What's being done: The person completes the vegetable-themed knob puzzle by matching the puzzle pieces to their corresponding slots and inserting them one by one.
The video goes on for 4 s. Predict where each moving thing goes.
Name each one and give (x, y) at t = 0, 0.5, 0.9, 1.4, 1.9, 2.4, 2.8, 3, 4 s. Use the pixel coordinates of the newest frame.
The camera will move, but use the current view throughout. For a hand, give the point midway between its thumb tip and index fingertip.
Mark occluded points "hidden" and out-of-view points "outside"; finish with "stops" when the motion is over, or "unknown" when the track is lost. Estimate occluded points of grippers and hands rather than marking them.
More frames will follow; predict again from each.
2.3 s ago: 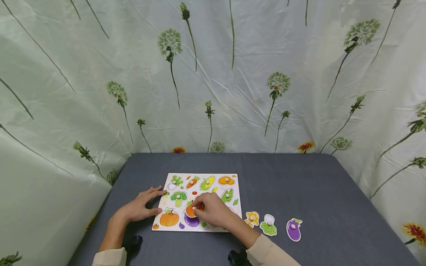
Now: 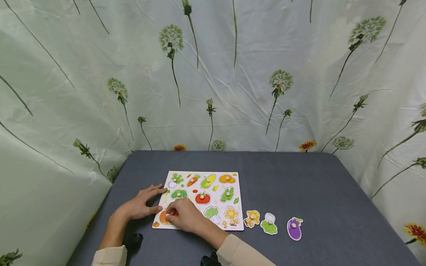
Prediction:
right hand: (163, 218) (164, 219) (165, 218) (183, 210) (201, 206) (227, 204) (248, 204) (257, 205) (282, 221)

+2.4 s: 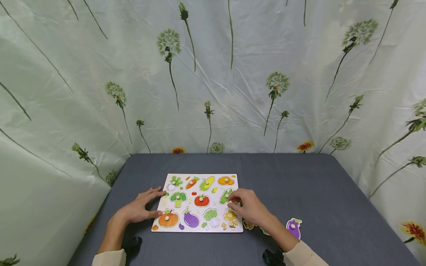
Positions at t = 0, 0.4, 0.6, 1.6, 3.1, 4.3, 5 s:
purple eggplant puzzle piece: (294, 228) (294, 228) (294, 228) (294, 228) (287, 218) (252, 201) (233, 201)
right hand: (226, 206) (247, 205) (256, 206) (281, 222) (286, 222) (250, 205) (230, 204)

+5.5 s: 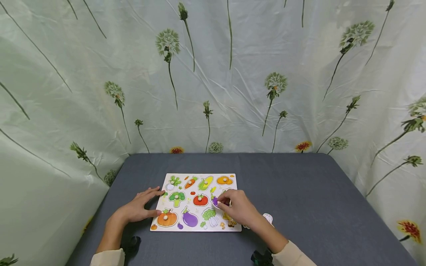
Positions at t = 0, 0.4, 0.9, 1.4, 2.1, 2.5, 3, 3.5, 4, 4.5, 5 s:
purple eggplant puzzle piece: (218, 202) (207, 204) (197, 208) (190, 215) stops
right hand: (215, 206) (204, 207) (192, 212) (186, 218) (183, 220) (184, 221) (185, 222) (196, 216) (209, 212) (222, 210) (238, 212)

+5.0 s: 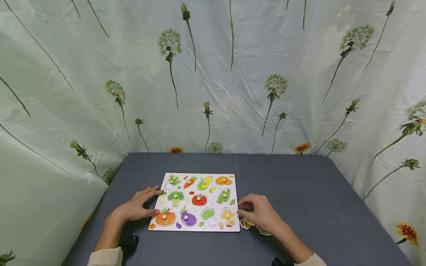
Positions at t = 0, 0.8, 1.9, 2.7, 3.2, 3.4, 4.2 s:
green and white cabbage puzzle piece: (264, 228) (264, 228) (269, 223) (260, 209) (250, 206) (243, 204) (225, 206)
right hand: (236, 212) (259, 225) (266, 225) (258, 214) (247, 210) (241, 209) (223, 210)

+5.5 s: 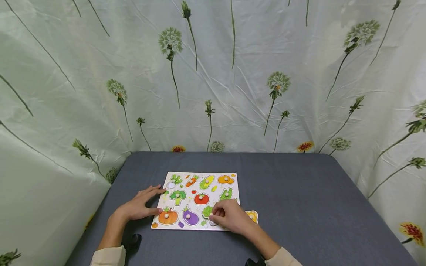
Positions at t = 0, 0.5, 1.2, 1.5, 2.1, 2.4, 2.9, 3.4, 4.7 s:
right hand: (209, 220) (209, 220) (209, 221) (210, 222) (218, 220) (226, 216) (239, 216) (247, 218) (251, 217)

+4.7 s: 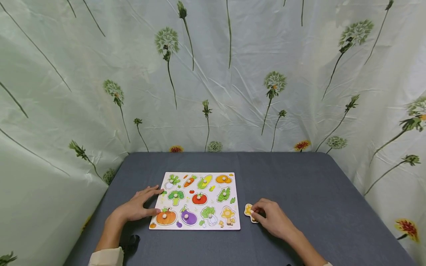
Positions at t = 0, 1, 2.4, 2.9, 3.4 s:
yellow-orange mushroom puzzle piece: (252, 213) (253, 200) (228, 211) (228, 214) (228, 215)
right hand: (249, 216) (251, 204) (226, 214) (226, 218) (227, 219)

